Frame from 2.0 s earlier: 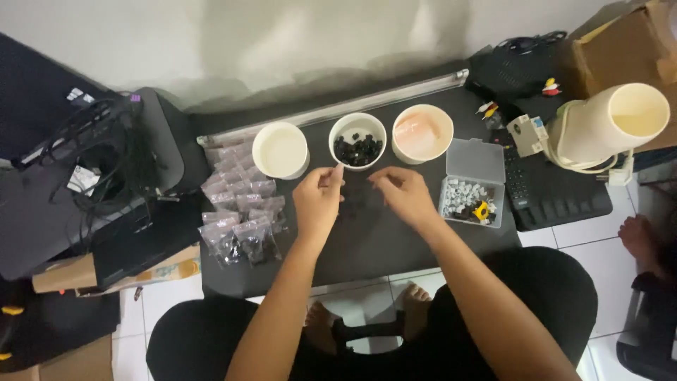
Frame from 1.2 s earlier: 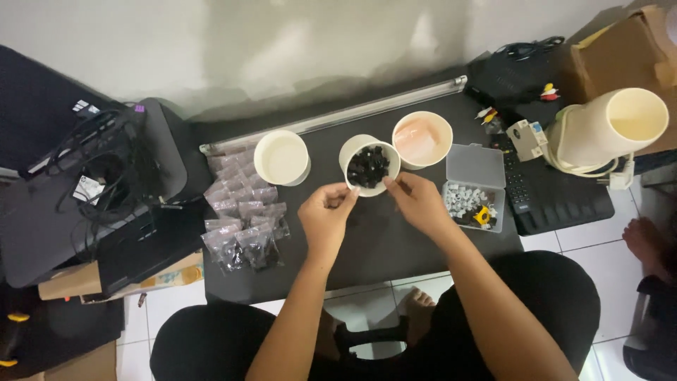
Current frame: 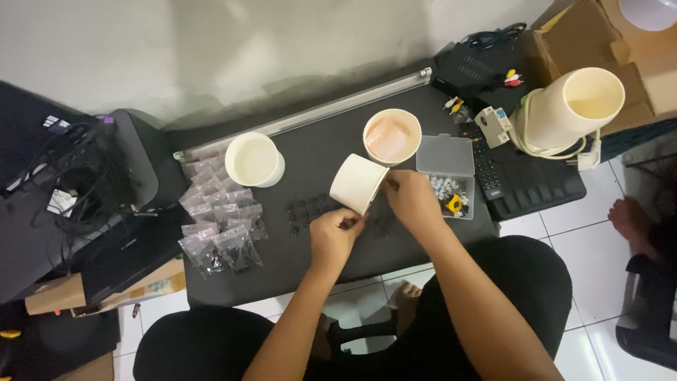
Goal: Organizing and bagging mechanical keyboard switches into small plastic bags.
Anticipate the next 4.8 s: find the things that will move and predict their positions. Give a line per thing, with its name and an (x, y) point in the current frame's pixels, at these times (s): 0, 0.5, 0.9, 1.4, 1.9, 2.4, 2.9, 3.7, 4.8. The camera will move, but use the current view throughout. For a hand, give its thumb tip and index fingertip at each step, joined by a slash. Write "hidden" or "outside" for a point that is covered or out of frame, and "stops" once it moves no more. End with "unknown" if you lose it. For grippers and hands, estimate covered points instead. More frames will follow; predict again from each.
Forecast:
white paper cup of black switches: (359, 183) (359, 186) (361, 187) (363, 188) (351, 178) (326, 156) (314, 151) stops
left hand: (365, 219)/(362, 217) (362, 217)/(360, 219) (363, 219)/(360, 219) (364, 224)/(361, 226) (360, 213)/(352, 211) (329, 185)/(319, 186) (328, 190)/(324, 184) (301, 224)/(302, 216) (306, 229)/(309, 219)
right hand: (387, 185)/(384, 180) (387, 186)/(382, 183) (390, 188)/(387, 185) (391, 188)/(387, 186) (381, 180)/(382, 177) (362, 169)/(360, 163) (370, 166)/(359, 157) (365, 209)/(362, 202) (345, 173)/(347, 163)

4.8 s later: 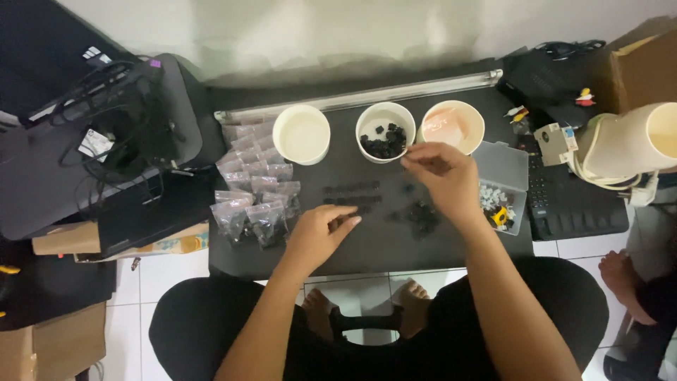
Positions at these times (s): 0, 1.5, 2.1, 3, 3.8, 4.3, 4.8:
left hand: (354, 218)/(356, 208) (350, 218)/(352, 210) (355, 221)/(356, 212) (353, 219)/(356, 211) (346, 216)/(350, 205) (338, 209)/(340, 201) (341, 211)/(343, 203)
right hand: (405, 167)/(410, 156) (425, 218)/(419, 202) (423, 209)/(416, 198) (410, 157)/(418, 141) (402, 197)/(405, 189) (381, 219)/(381, 211) (381, 222)/(387, 213)

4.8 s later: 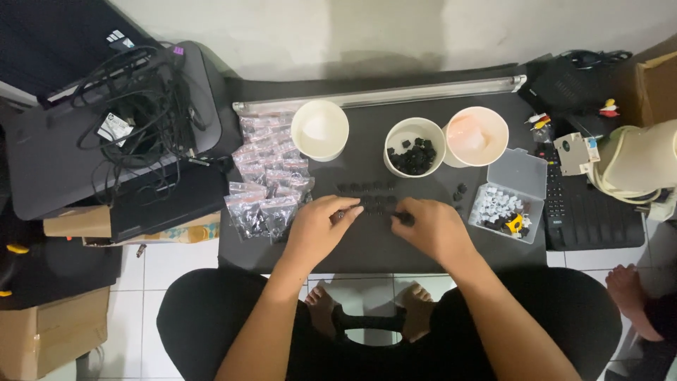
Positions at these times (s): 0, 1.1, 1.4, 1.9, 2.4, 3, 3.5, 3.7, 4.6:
left hand: (358, 209)/(360, 201) (360, 211)/(362, 205) (360, 212)/(362, 204) (361, 212)/(363, 204) (361, 211)/(363, 203) (361, 212)/(364, 204) (380, 221)/(380, 212) (382, 219)/(382, 213) (382, 216)/(381, 217)

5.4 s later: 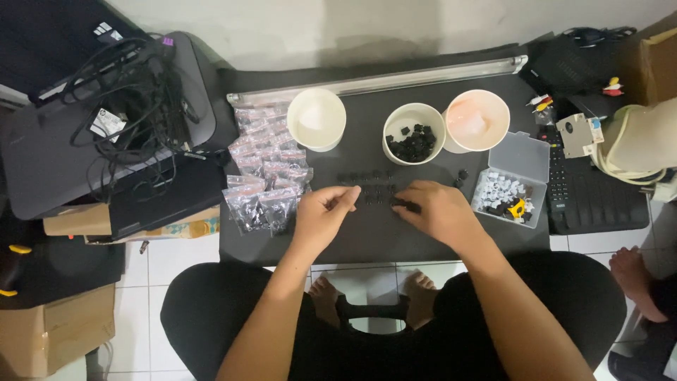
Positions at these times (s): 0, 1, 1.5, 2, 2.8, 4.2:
small black keyboard switch: hidden hidden (410, 203) (394, 202) (384, 207) (381, 213)
left hand: (357, 189)/(357, 192) (359, 191)/(360, 195) (362, 194)/(361, 197) (381, 207)/(377, 201) (379, 208)/(382, 210) (386, 220)/(379, 216)
right hand: (398, 209)/(397, 200) (413, 215)/(413, 205) (418, 208)/(415, 199) (401, 213)/(399, 186) (389, 218)/(386, 201) (387, 224)/(384, 213)

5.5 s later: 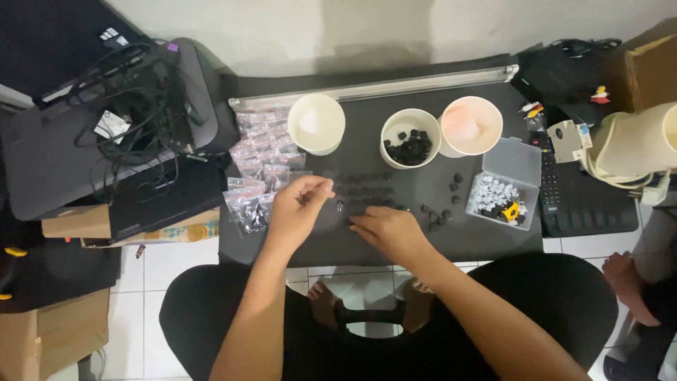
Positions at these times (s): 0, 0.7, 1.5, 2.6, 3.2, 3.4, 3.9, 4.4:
small black keyboard switch: hidden hidden (394, 202) (380, 214) (382, 215) (381, 216) (373, 214) (353, 218)
left hand: (331, 185)/(331, 184) (335, 185)/(333, 186) (353, 193)/(350, 192) (379, 218)/(367, 181) (379, 221)/(365, 175) (377, 220)/(365, 179) (369, 218)/(360, 188) (348, 191)/(340, 182)
right hand: (356, 227)/(356, 223) (347, 224)/(346, 218) (396, 214)/(393, 191) (386, 223)/(378, 211) (388, 220)/(382, 212) (386, 221)/(381, 214) (379, 218)/(375, 211) (362, 221)/(361, 218)

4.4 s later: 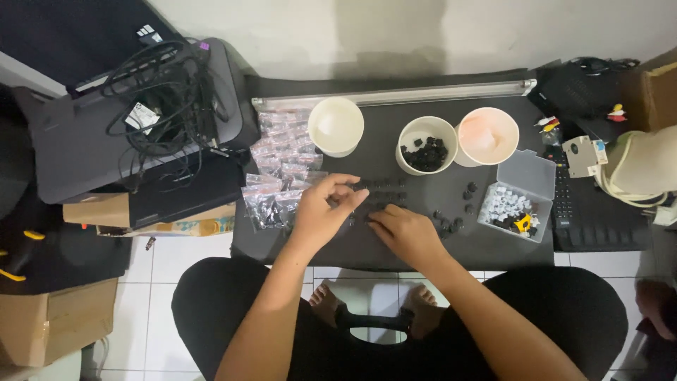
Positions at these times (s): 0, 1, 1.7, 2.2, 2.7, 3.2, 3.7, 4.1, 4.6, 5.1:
small black keyboard switch: hidden (435, 214) (403, 209) (399, 202) (398, 207) (396, 210) (395, 209) (395, 208) (392, 212) (381, 220)
left hand: (366, 192)/(358, 183) (372, 192)/(369, 192) (392, 223)/(387, 205) (396, 218)/(392, 206) (393, 213)/(394, 207) (392, 212)/(393, 206) (396, 213)/(394, 205) (392, 203)/(394, 204) (391, 206)/(395, 207) (367, 188)/(365, 192)
right hand: (375, 224)/(374, 221) (440, 219)/(432, 212) (406, 215)/(403, 213) (403, 213)/(399, 196) (405, 209)/(398, 202) (400, 215)/(396, 208) (402, 211)/(397, 206) (398, 217)/(395, 200) (396, 219)/(395, 210) (387, 224)/(389, 220)

